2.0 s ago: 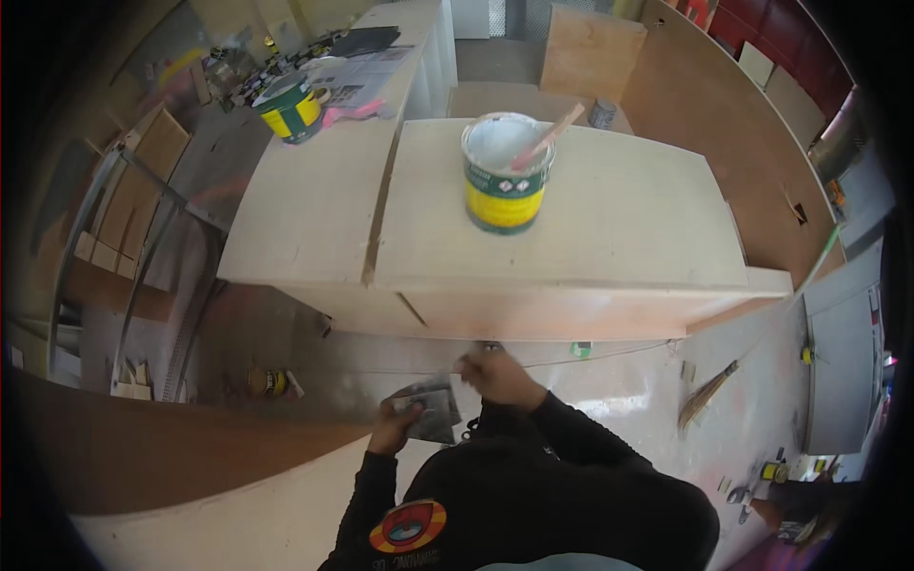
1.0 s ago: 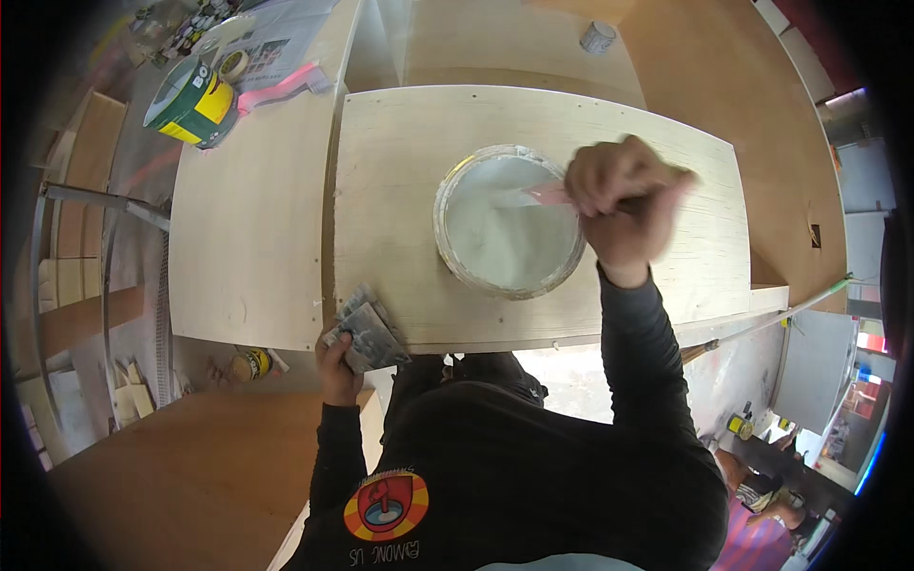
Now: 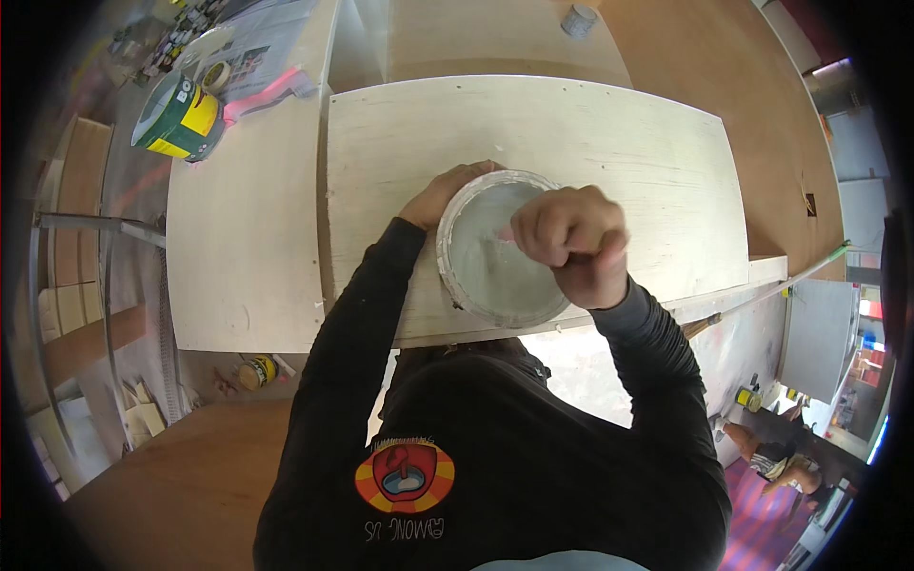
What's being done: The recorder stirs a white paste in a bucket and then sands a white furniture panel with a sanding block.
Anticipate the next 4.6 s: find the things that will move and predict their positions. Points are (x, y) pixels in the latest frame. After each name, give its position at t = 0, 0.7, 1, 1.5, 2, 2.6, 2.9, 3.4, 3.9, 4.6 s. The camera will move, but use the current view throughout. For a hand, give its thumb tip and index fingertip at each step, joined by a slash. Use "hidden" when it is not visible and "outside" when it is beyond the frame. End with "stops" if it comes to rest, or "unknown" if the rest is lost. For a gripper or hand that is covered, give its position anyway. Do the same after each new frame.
open green and yellow bucket of white paste: (507, 248) (532, 355) (543, 410) (595, 460) (624, 494) (694, 472) (719, 455) (762, 428) (794, 374) (823, 299)
pink-stained wooden stirring stick: (550, 237) (583, 391) (595, 459) (672, 519) (683, 543) (750, 498) (774, 478) (804, 448) (835, 376) (856, 301)
left hand: (486, 165)/(511, 184) (593, 303)/(584, 317) (612, 383)/(613, 390) (653, 465)/(641, 464) (660, 514)/(649, 514) (721, 484)/(712, 487) (740, 466)/(732, 470) (783, 433)/(777, 438) (810, 367)/(806, 373) (833, 293)/(830, 296)
right hand: (637, 248)/(580, 257) (618, 442)/(582, 404) (632, 523)/(595, 473) (682, 557)/(659, 530) outside/(674, 551) (762, 511)/(744, 504) (783, 491)/(769, 485) (810, 455)/(799, 450) (840, 386)/(831, 380) (862, 306)/(854, 304)

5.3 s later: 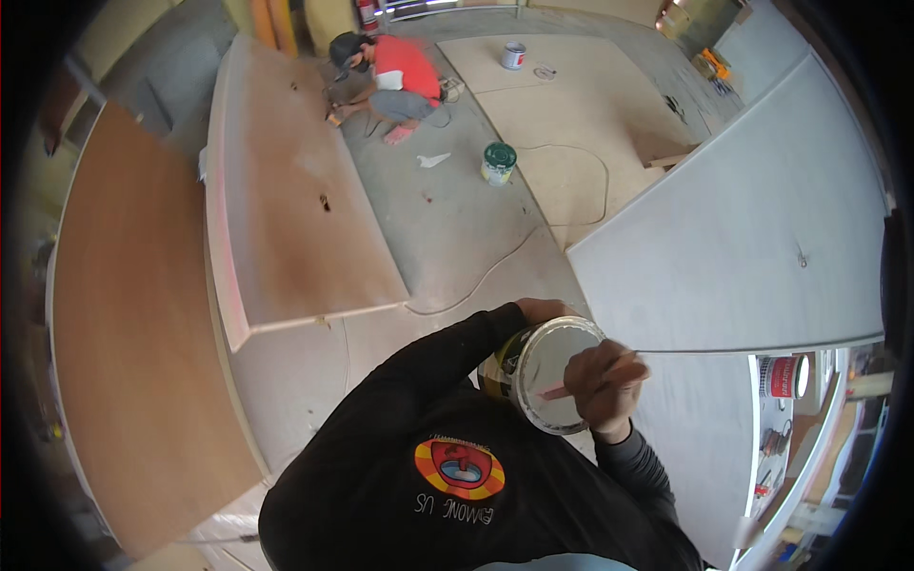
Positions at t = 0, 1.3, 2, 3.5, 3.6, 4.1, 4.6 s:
open green and yellow bucket of white paste: (550, 373) (643, 48) (688, 34) (759, 80) (763, 87) (783, 113) (805, 153)
pink-stained wooden stirring stick: (588, 381) (663, 28) (699, 28) (764, 74) (769, 82) (790, 109) (813, 149)
left hand: (573, 333)/(579, 339) (654, 69)/(657, 78) (693, 44)/(692, 49) (763, 94)/(760, 95) (766, 102)/(764, 103) (785, 129)/(783, 129) (805, 172)/(803, 171)
right hand: (646, 375)/(603, 389) (680, 25)/(666, 39) (709, 28)/(696, 34) (767, 72)/(761, 77) (774, 83)/(767, 85) (796, 111)/(788, 112) (818, 149)/(810, 151)

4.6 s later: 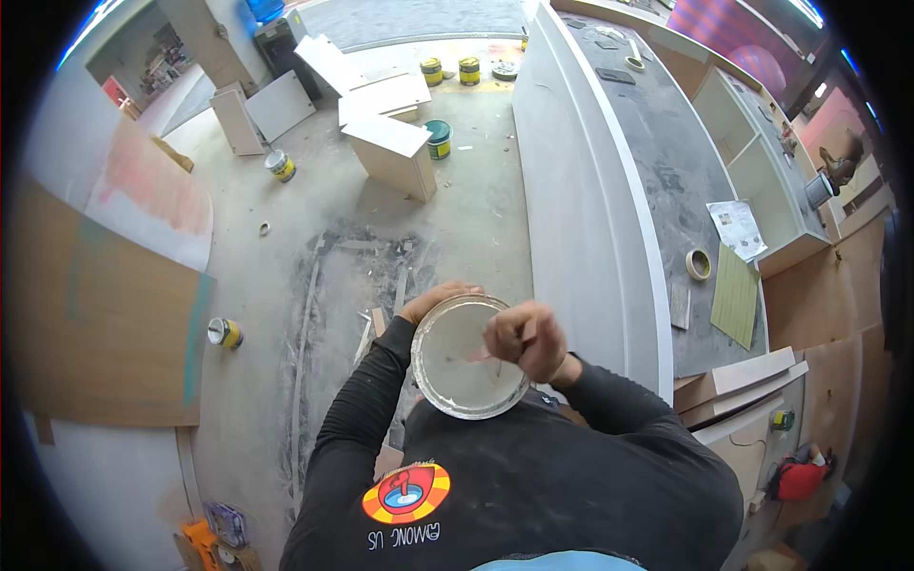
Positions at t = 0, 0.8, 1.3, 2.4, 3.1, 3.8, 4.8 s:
open green and yellow bucket of white paste: (470, 357) (477, 150) (501, 105) (511, 71) (476, 107) (476, 219) (471, 223)
pink-stained wooden stirring stick: (507, 344) (475, 65) (522, 65) (542, 44) (502, 95) (481, 210) (472, 206)
bunch of flat metal putty scrapers: hidden hidden hidden hidden (487, 78) (487, 92) (500, 93)
left hand: (475, 290)/(486, 299) (496, 98)/(504, 117) (509, 62)/(515, 75) (526, 38)/(532, 44) (487, 74)/(492, 79) (487, 90)/(489, 93) (504, 90)/(500, 95)
right hand: (559, 320)/(528, 349) (496, 25)/(480, 64) (503, 38)/(517, 44) (522, 30)/(524, 39) (478, 73)/(486, 83) (476, 184)/(469, 190) (444, 145)/(432, 147)

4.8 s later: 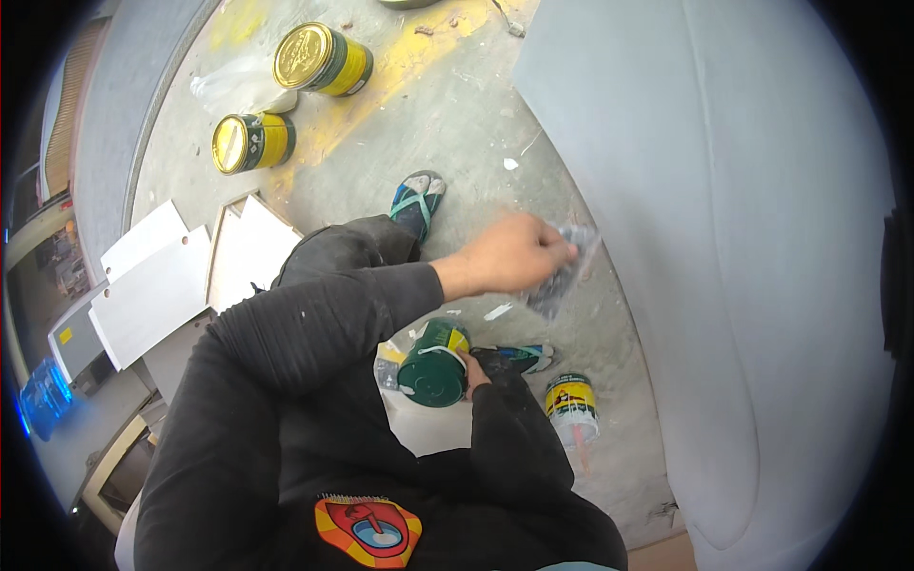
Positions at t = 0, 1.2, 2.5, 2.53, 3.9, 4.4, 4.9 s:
bunch of flat metal putty scrapers: (560, 271) (295, 103) (592, 356) (589, 350) (570, 257) (558, 265) (558, 265)
dark gray sandpaper pad: hidden hidden hidden hidden (727, 168) (689, 194) (713, 108)
left hand: (568, 253)/(556, 261) (315, 53)/(331, 14) unknown
right hand: (453, 338)/(435, 347) (595, 141)/(581, 101) (602, 337)/(623, 312) (599, 331)/(620, 306) (572, 249)/(584, 224) (718, 195)/(704, 172) (854, 328)/(874, 373)

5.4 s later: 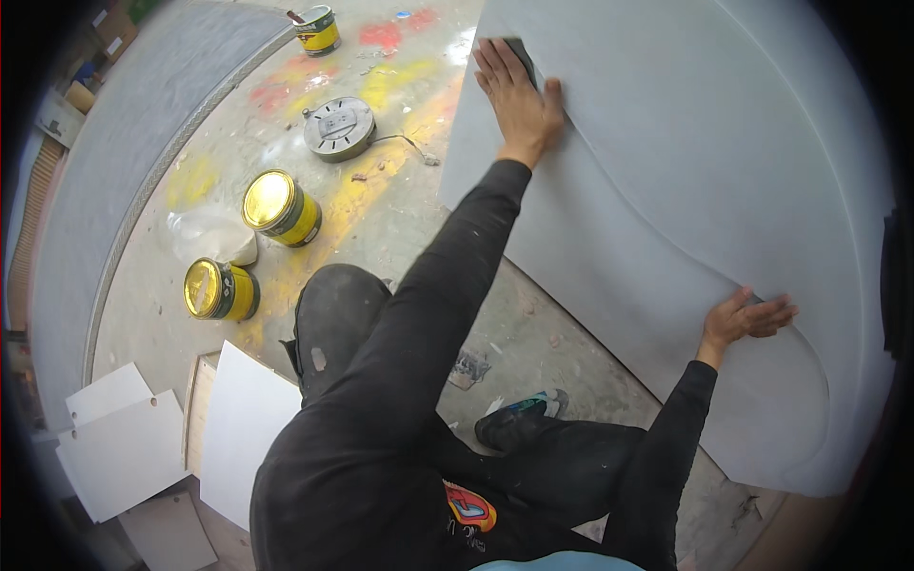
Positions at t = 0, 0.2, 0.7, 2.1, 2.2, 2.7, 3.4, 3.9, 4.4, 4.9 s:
dark gray sandpaper pad: (517, 63) (547, 183) (551, 207) (540, 136) (577, 194) (549, 185) (519, 176) (574, 174) (597, 237) (593, 209)
left hand: (556, 89)/(501, 54) (591, 190)/(535, 138) (600, 215)/(550, 167) (608, 174)/(544, 123) (622, 218)/(575, 156) (465, 188)/(451, 196) (546, 194)/(504, 173) (609, 218)/(555, 177) (630, 262)/(581, 230) (620, 266)/(593, 210)
right hand: (747, 282)/(787, 296) (747, 285)/(788, 299) (750, 287)/(790, 302) (740, 286)/(784, 303) (739, 286)/(785, 304) (746, 293)/(785, 310) stops

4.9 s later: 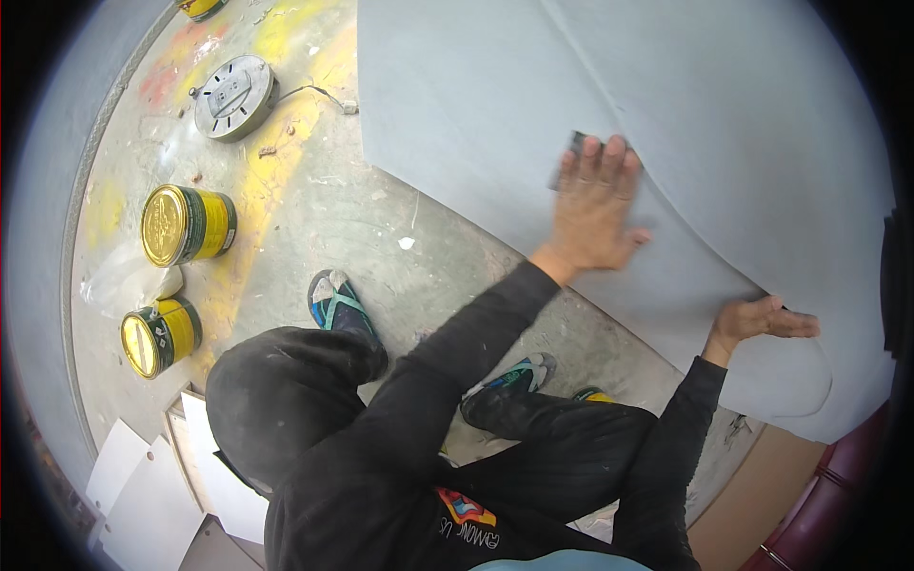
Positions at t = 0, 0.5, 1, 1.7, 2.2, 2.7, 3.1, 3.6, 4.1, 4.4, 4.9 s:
dark gray sandpaper pad: (586, 160) (496, 83) (544, 123) (423, 110) (727, 166) hidden hidden outside hidden (625, 25) (749, 83)
left hand: (625, 236)/(589, 164) (581, 138)/(490, 56) (609, 149)/(509, 53) (468, 118)/(412, 80) (700, 246)/(755, 199) unknown
right hand: (779, 298)/(816, 323) (776, 296)/(814, 321) (772, 290)/(808, 314) (764, 274)/(804, 302) (763, 269)/(806, 300) unknown

